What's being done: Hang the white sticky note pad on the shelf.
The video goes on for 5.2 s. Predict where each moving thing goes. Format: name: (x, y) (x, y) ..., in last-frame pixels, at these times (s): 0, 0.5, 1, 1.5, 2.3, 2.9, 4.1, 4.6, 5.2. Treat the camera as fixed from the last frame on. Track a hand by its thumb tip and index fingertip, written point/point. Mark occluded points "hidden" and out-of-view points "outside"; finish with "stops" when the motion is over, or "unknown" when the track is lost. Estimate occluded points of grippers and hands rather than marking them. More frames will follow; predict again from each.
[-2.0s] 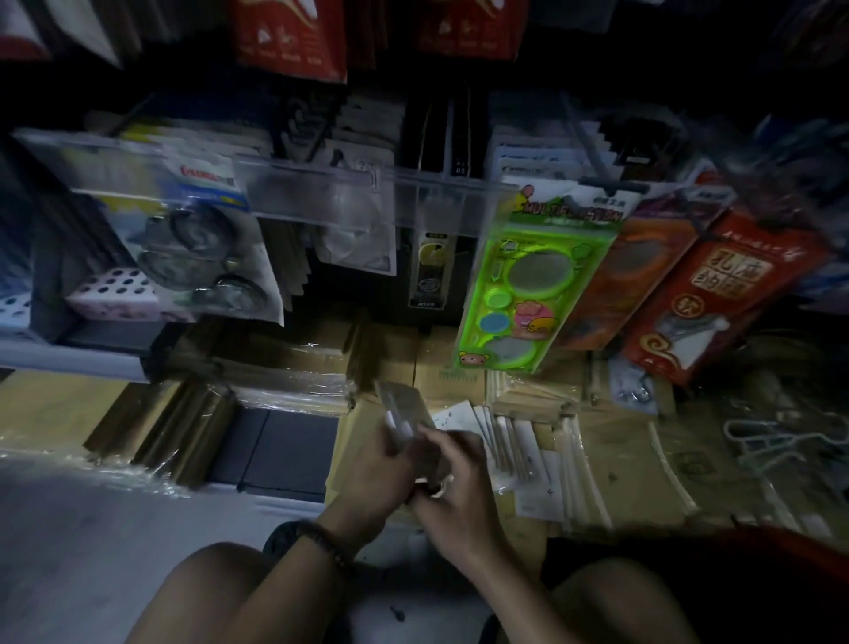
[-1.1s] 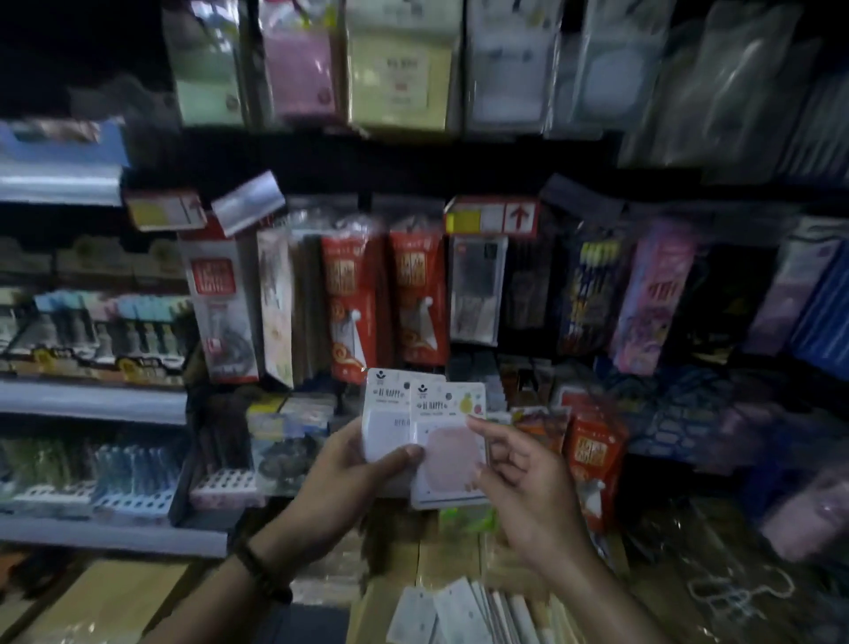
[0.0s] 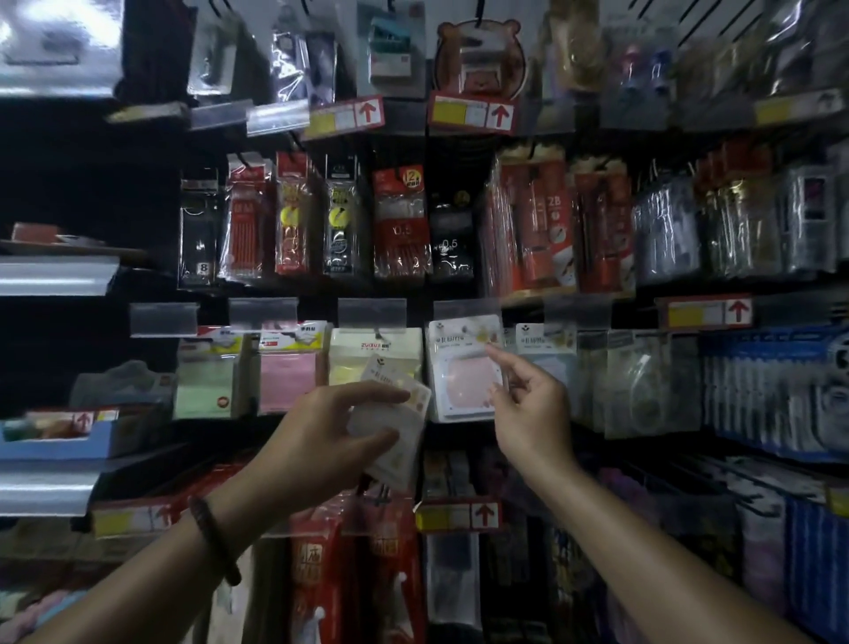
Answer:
white sticky note pad: (393, 422) (405, 413) (461, 379) (466, 375) (464, 391) hidden hidden hidden hidden
left hand: (396, 430)/(409, 389) (398, 437)/(427, 401) (444, 422)/(453, 381) (452, 409)/(450, 346) (459, 606)/(456, 602) outside outside outside outside
right hand: (494, 387)/(487, 344) (479, 387)/(485, 347) (487, 400)/(492, 356) (496, 381)/(497, 340) (460, 536)/(459, 521) outside outside outside outside

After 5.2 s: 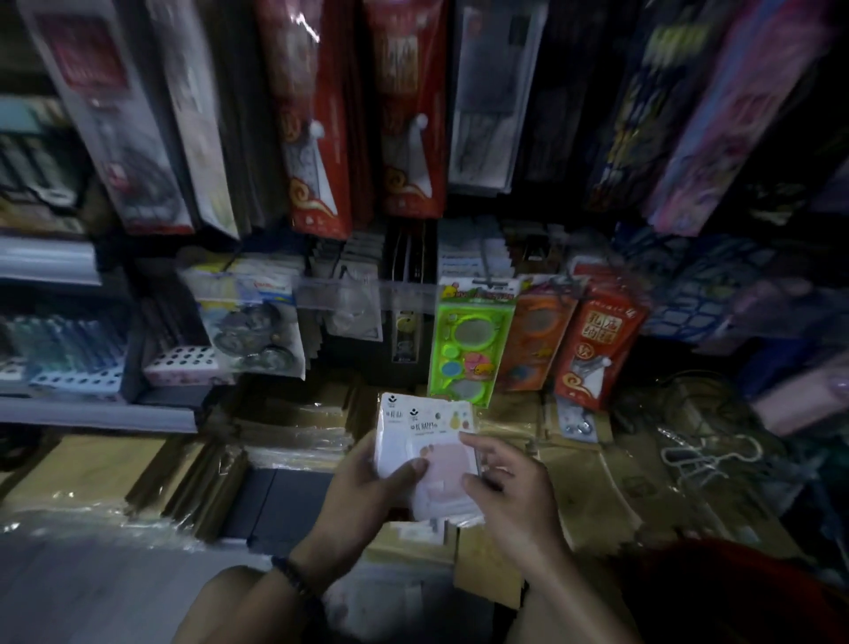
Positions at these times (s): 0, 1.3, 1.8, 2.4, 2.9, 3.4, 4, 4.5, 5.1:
pink sticky note pad in white pack: (444, 459) outside outside outside hidden hidden hidden hidden hidden
white sticky note pad: (393, 445) outside outside outside outside outside outside outside outside
left hand: (417, 466)/(414, 438) outside outside outside outside outside outside outside (440, 361)/(422, 363)
right hand: (466, 479)/(457, 437) outside outside outside outside outside outside outside (514, 347)/(522, 357)

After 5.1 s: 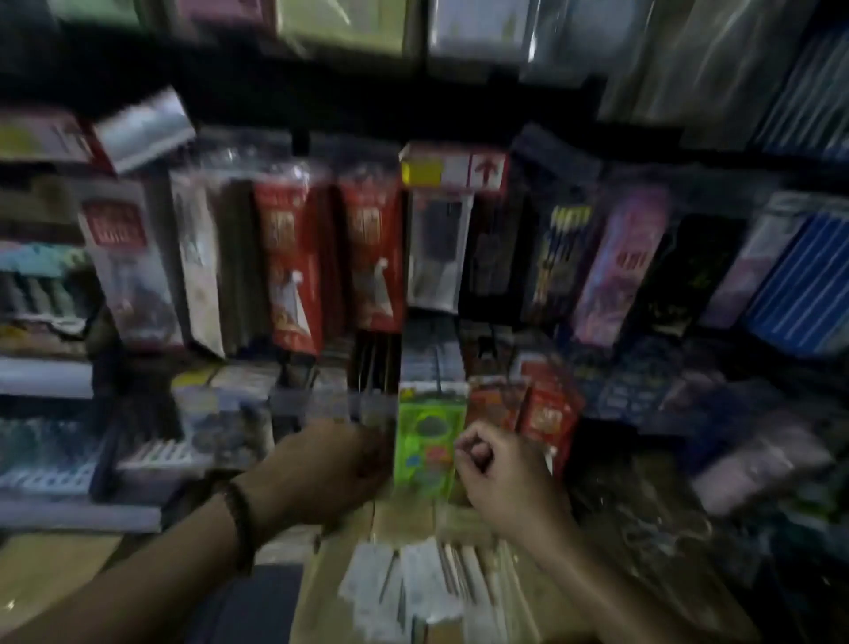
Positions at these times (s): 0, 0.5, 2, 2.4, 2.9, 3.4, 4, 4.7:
pink sticky note pad in white pack: hidden hidden (397, 535) (391, 558) (402, 496) (454, 237) outside outside
white sticky note pad: hidden hidden hidden hidden (341, 485) (356, 212) outside outside
left hand: (391, 470)/(378, 467) (376, 589)/(376, 584) (398, 531)/(401, 537) (375, 565)/(380, 542) (366, 511)/(365, 474) (393, 245)/(386, 191) outside outside
right hand: (458, 450)/(465, 459) (445, 603)/(453, 591) (402, 558)/(399, 559) (384, 598)/(387, 565) (432, 517)/(426, 481) (482, 278)/(486, 213) (526, 9)/outside outside

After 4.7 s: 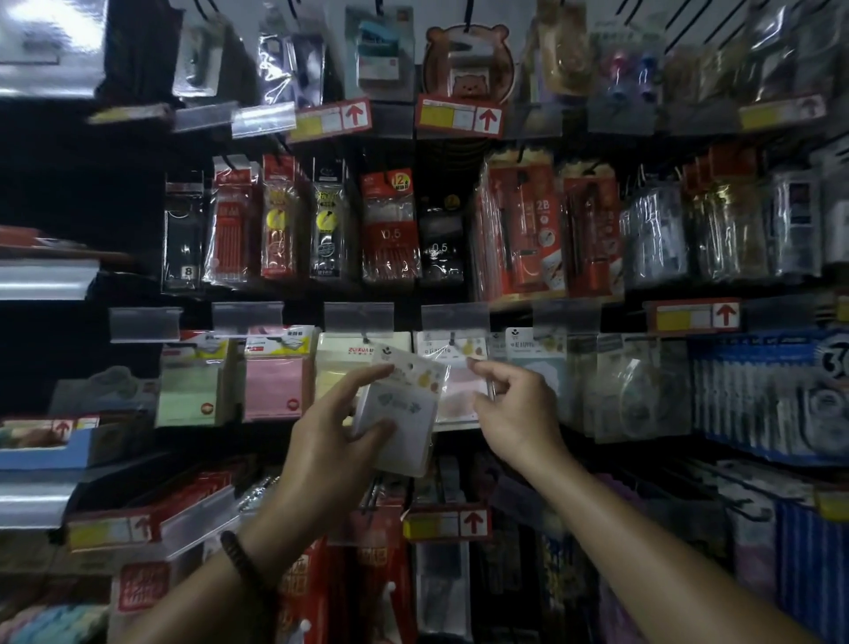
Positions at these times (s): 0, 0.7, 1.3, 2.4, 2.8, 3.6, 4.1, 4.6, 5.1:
white sticky note pad: (401, 412) (453, 383) (453, 379) hidden hidden hidden hidden hidden hidden
left hand: (390, 419)/(393, 363) (429, 410)/(426, 357) (447, 409)/(443, 354) outside outside outside outside outside outside
right hand: (476, 391)/(473, 355) (471, 407)/(481, 356) (467, 394)/(475, 345) outside outside outside outside outside outside

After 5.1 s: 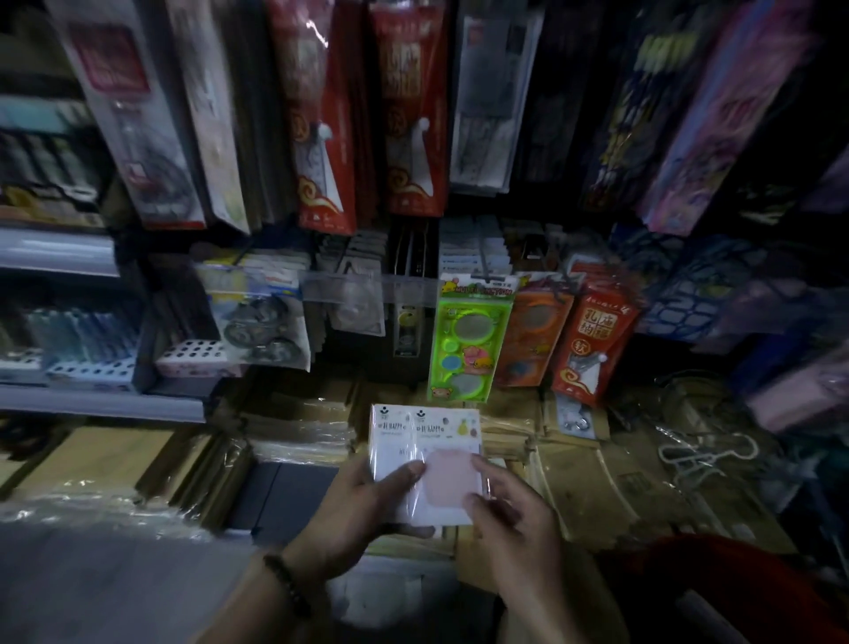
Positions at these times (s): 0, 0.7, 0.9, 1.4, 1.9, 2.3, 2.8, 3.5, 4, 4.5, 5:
pink sticky note pad in white pack: (448, 466) outside outside outside outside outside hidden hidden hidden hidden hidden
white sticky note pad: (391, 454) (453, 18) outside outside outside outside outside outside outside stops
left hand: (415, 467)/(421, 448) outside outside outside outside outside outside outside outside (473, 246)/(464, 255) (416, 498)/(424, 497)
right hand: (466, 498)/(467, 460) (628, 54)/outside outside outside outside outside outside outside outside (512, 224)/(512, 229) (492, 497)/(497, 496)

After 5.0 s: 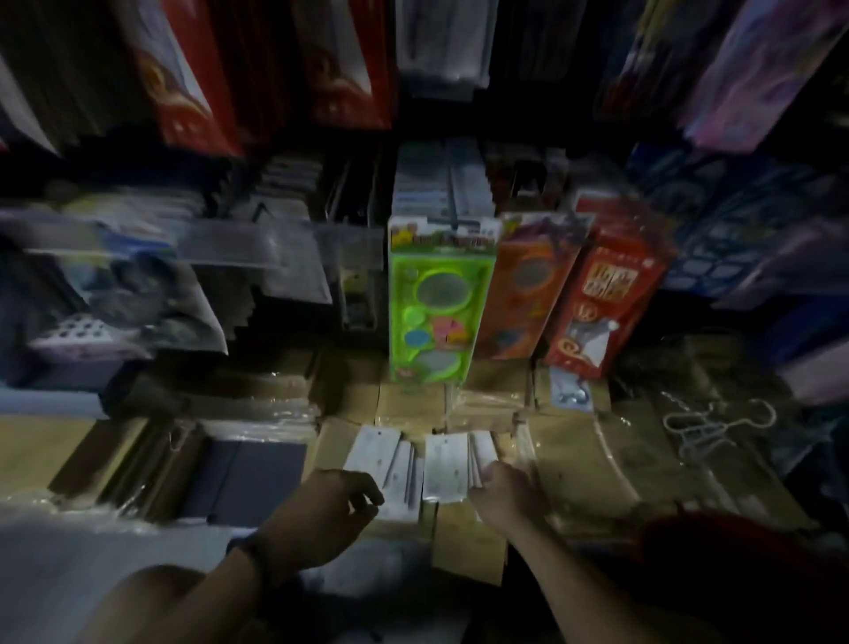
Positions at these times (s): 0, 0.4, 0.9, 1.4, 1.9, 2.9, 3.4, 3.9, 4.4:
pink sticky note pad in white pack: (447, 466) (447, 466) (446, 462) (418, 427) (402, 462) hidden hidden hidden hidden
left hand: (376, 505)/(386, 505) (403, 496)/(411, 488) (427, 503)/(428, 493) (419, 448)/(418, 448) (392, 474)/(400, 454) unknown
right hand: (473, 487)/(479, 487) (439, 481)/(465, 477) (441, 485)/(491, 464) (422, 451)/(426, 442) (416, 490)/(410, 468) unknown

